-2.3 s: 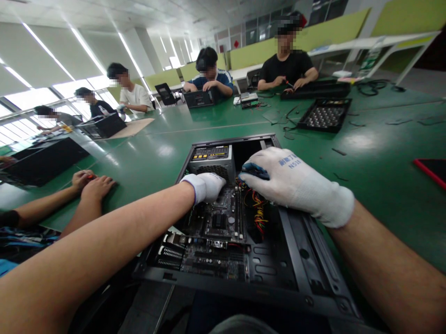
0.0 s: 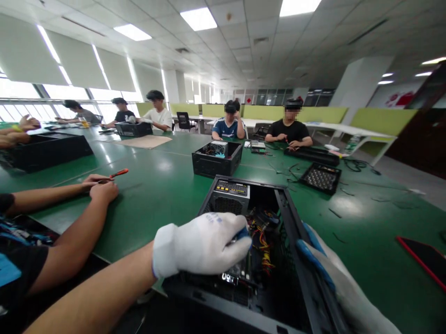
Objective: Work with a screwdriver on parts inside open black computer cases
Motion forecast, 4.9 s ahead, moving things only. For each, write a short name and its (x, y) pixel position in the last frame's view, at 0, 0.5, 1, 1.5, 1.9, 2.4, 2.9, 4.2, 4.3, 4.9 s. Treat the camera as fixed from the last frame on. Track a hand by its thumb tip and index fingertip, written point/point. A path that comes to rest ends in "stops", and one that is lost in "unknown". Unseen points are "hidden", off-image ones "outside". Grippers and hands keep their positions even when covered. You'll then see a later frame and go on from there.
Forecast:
black computer case with dark motherboard: hidden (177, 213) (116, 179) stops
black computer case with green motherboard: (217, 159) (217, 159) (217, 159) (213, 159) (214, 161) (217, 188) (235, 227) (244, 263) stops
teal CPU cooler fan: (217, 154) (217, 154) (217, 154) (217, 154) (217, 154) (217, 154) (217, 154) (237, 233) (237, 232) (263, 224)
left hand: (248, 239)/(241, 242) (207, 297)/(210, 280) (198, 260)/(202, 260) (202, 262)/(205, 256) (68, 164)/(80, 179) (199, 254)/(201, 257) (219, 246)/(211, 253) (224, 305)/(208, 316) stops

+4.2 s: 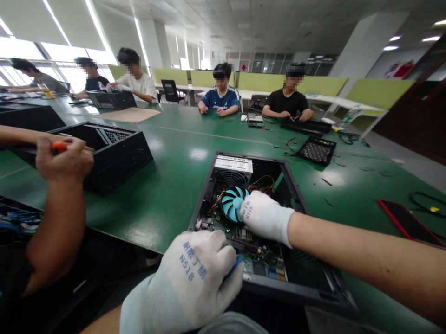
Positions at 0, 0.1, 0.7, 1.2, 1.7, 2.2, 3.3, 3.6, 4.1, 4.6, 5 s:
black computer case with green motherboard: (254, 227) (254, 228) (253, 227) (254, 225) (255, 224) (256, 224) (240, 234) stops
teal CPU cooler fan: (236, 204) (236, 203) (260, 194) (264, 191) (261, 184) (262, 184) (265, 188) (264, 188) (266, 188) (268, 188) (270, 187)
left hand: (238, 263)/(223, 273) (237, 262)/(224, 273) (238, 260)/(225, 271) (239, 261)/(226, 272) (238, 260)/(226, 271) (237, 259)/(227, 270) (234, 216)/(241, 202) (233, 213)/(242, 201) (231, 213)/(243, 201) (233, 211)/(238, 203) (236, 213)/(241, 203)
right hand: (243, 215)/(245, 217) (245, 212)/(246, 217) (262, 207)/(268, 206) (261, 194)/(270, 197) (258, 185)/(265, 185) (257, 189)/(265, 183) (263, 189)/(269, 189) stops

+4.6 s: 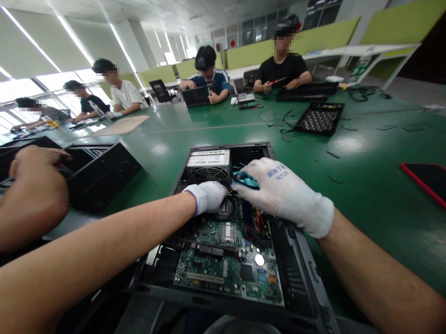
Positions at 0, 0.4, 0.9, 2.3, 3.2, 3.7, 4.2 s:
black computer case with green motherboard: (230, 232) (230, 232) (230, 232) (230, 232) (223, 226) (139, 203) (61, 182)
teal CPU cooler fan: (246, 180) (245, 179) (244, 180) (245, 180) (231, 182) stops
left hand: (220, 209)/(225, 199) (222, 211)/(228, 199) (223, 210)/(228, 200) (220, 216)/(230, 198) (224, 212)/(217, 215) (77, 200)/(110, 201) (185, 255)/(191, 254)
right hand: (235, 186)/(243, 179) (234, 186)/(244, 180) (234, 185)/(244, 179) (234, 186)/(244, 179) (276, 207)/(269, 177) unknown

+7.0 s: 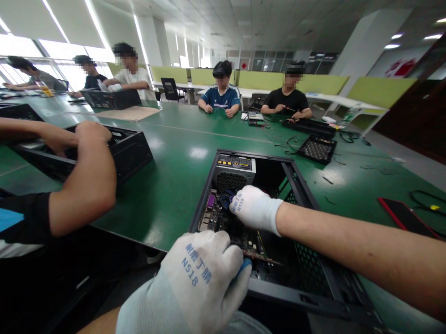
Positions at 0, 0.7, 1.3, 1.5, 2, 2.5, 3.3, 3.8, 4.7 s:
dark CPU cooler fan: hidden (263, 192) (262, 187) (264, 185) (274, 186) (281, 185) (283, 186) stops
left hand: (244, 263)/(231, 273) (242, 262)/(232, 271) (243, 265)/(232, 273) (244, 264)/(232, 272) (240, 255)/(244, 250) (237, 215)/(242, 203) (234, 210)/(234, 205) (234, 206)/(235, 203) (232, 212)/(234, 204)

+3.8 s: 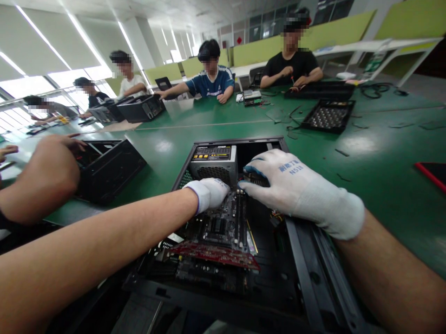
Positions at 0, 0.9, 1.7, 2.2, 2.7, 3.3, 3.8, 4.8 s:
black computer case with red expansion card: (233, 232) (233, 232) (233, 232) (174, 198) (152, 185) (97, 172) stops
dark CPU cooler fan: (256, 176) (258, 175) (263, 174) (223, 177) hidden hidden hidden hidden
left hand: (222, 201)/(225, 197) (221, 207)/(224, 198) (234, 213)/(235, 194) (207, 262)/(195, 257) (171, 199)/(173, 199) (208, 193)/(203, 193) (233, 195)/(229, 195) (232, 195)/(228, 196)
right hand: (242, 185)/(248, 172) (242, 185)/(248, 173) (259, 180)/(265, 158) unknown

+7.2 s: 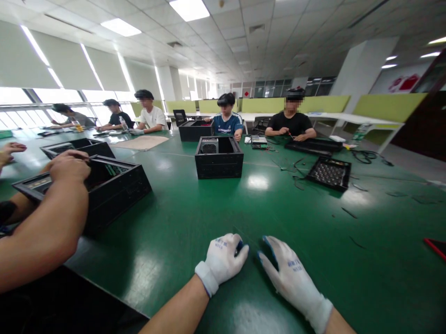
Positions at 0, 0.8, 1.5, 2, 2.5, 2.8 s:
black computer case with dark motherboard: (219, 157) (219, 157) (220, 158) (227, 186) (231, 238) (238, 273)
left hand: (246, 246)/(240, 247) (216, 172)/(213, 170) (217, 161)/(217, 156) (216, 200)/(219, 191) (215, 280)/(225, 254) outside/(243, 308)
right hand: (261, 257)/(264, 239) (263, 258)/(265, 238) (263, 258)/(266, 237) (274, 245)/(279, 227) (277, 289)/(270, 262) outside

